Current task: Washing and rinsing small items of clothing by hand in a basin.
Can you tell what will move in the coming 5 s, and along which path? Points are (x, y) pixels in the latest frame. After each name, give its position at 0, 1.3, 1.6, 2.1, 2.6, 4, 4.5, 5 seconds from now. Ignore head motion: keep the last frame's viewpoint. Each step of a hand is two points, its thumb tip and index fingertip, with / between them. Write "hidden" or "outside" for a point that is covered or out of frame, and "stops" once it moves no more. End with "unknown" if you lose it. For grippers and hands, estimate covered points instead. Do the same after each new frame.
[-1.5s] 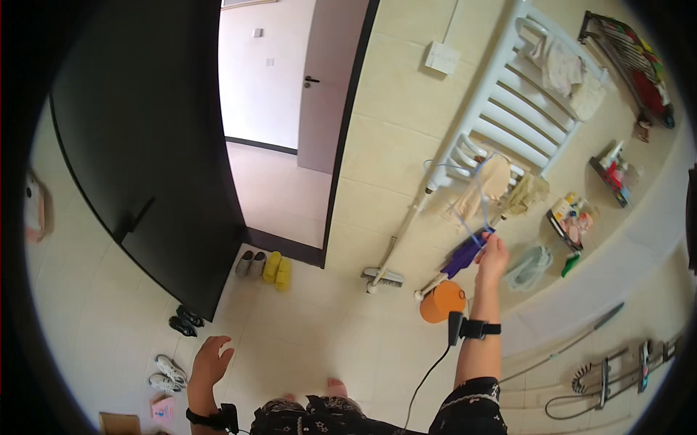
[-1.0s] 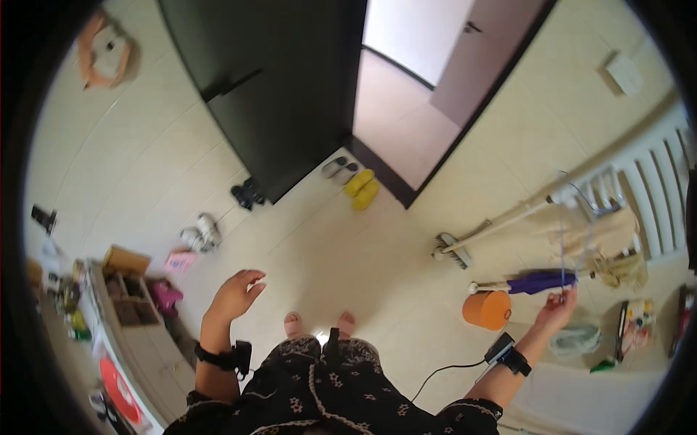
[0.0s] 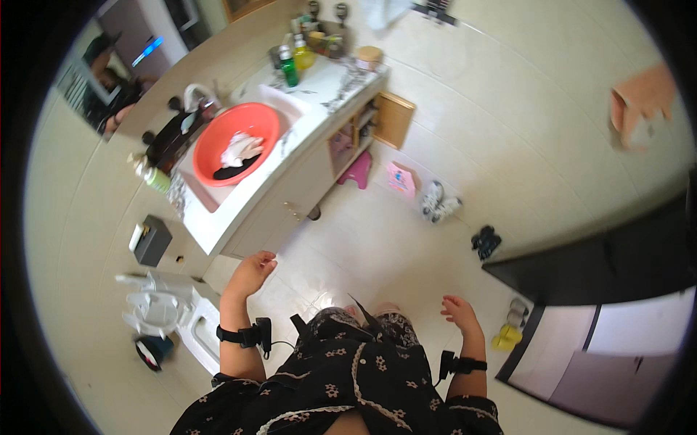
pink detergent bag: (401, 178) (401, 178) (401, 178) (401, 178) (401, 178) (398, 199) (378, 138) (289, 97)
left hand: (276, 262)/(273, 256) (224, 192)/(223, 190) (216, 192)/(206, 183) (226, 170)/(221, 160) (306, 158)/(295, 134) (266, 207)/(261, 188) (300, 158)/(289, 137) (296, 135)/(292, 117)
right hand: (446, 299)/(444, 296) (257, 101)/(246, 96) (225, 87)/(218, 86) (267, 93)/(262, 84) (414, 183)/(413, 178) (418, 215)/(420, 214) (401, 166)/(398, 161) (329, 80)/(328, 80)

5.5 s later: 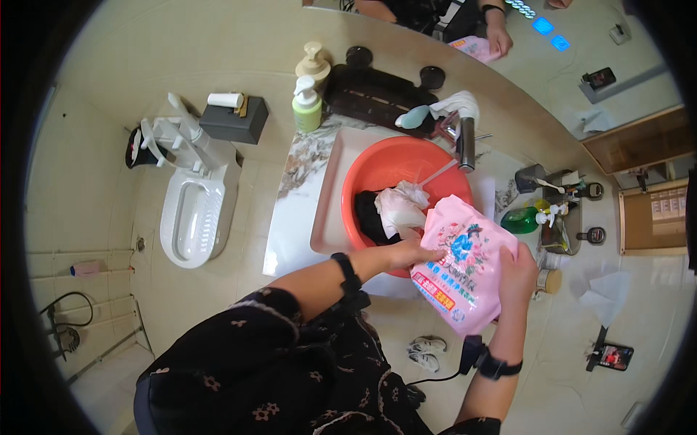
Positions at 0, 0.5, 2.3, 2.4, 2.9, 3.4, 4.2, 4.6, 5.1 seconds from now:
pink detergent bag: (463, 261) (463, 254) (454, 246) (454, 249) (458, 253) (463, 255) (463, 258) (482, 343) (458, 365)
left hand: (442, 255)/(444, 258) (445, 240)/(447, 246) (441, 235)/(440, 242) (440, 235)/(441, 243) (444, 242)/(438, 247) (449, 243)/(446, 230) (458, 247)/(472, 219) (442, 264)/(459, 234) (461, 144)/(466, 128)
right hand: (502, 247)/(505, 248) (493, 222)/(500, 223) (489, 222)/(493, 221) (488, 226)/(492, 226) (492, 244)/(495, 243) (482, 282)/(484, 277) (488, 297)/(485, 299) (482, 361)/(481, 362) (456, 380)/(455, 383)

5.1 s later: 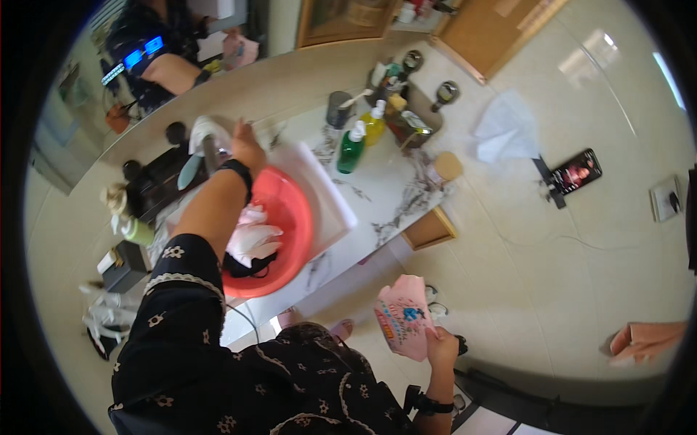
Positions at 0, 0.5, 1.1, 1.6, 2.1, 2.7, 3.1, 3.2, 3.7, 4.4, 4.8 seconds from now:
pink detergent bag: (405, 316) (410, 320) (412, 300) (402, 280) (402, 257) (402, 257) hidden hidden hidden hidden hidden
cream underwear: (254, 243) (254, 243) (254, 243) (254, 243) (254, 243) (254, 243) (254, 243) (254, 243) (252, 237) (257, 231) (260, 228)
small white sock: (254, 215) (254, 215) (254, 215) (254, 215) (254, 215) (254, 215) (254, 215) (254, 215) (252, 211) (249, 196) (249, 196)
left hand: (245, 146)/(242, 129) (269, 155)/(265, 137) (333, 281)/(325, 248) (319, 282)/(321, 254) (321, 284)/(323, 256) (327, 272)/(320, 260) (312, 267)/(310, 252) (277, 255)/(277, 243) (253, 238)/(242, 225) unknown
right hand: (426, 326)/(429, 328) (427, 333)/(431, 336) (426, 309)/(427, 310) (415, 290)/(416, 293) (424, 278)/(424, 280) (384, 307)/(383, 304) (342, 246)/(338, 241) (310, 234)/(309, 226) (250, 231)/(251, 210) (258, 209)/(259, 193) (250, 213)/(249, 206)

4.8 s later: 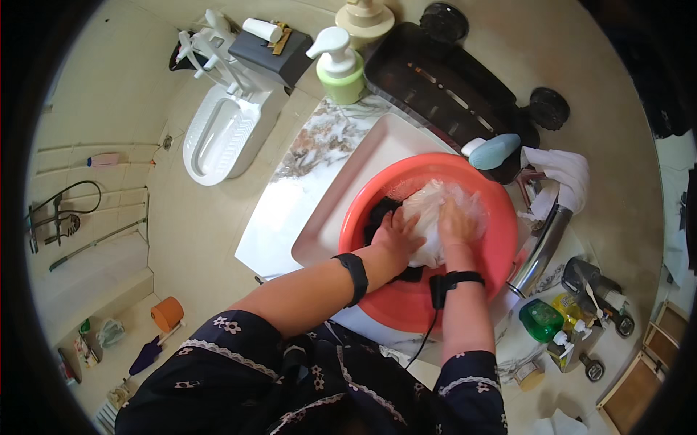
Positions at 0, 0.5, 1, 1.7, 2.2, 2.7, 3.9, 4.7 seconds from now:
cream underwear: (427, 221) (419, 222) (427, 217) (429, 216) (423, 224) (415, 241) (411, 232) (409, 227)
small white sock: (465, 209) (454, 199) (457, 197) (456, 256) (426, 278) stops
black garment: hidden (372, 225) (376, 228) (373, 227) (389, 259) stops
right hand: (441, 202)/(446, 193) (434, 194)/(439, 194) (441, 200)/(448, 191) (469, 236)/(473, 231) (422, 205)/(435, 193) (434, 206)/(437, 212) (416, 202)/(417, 212) (403, 210)/(406, 217)

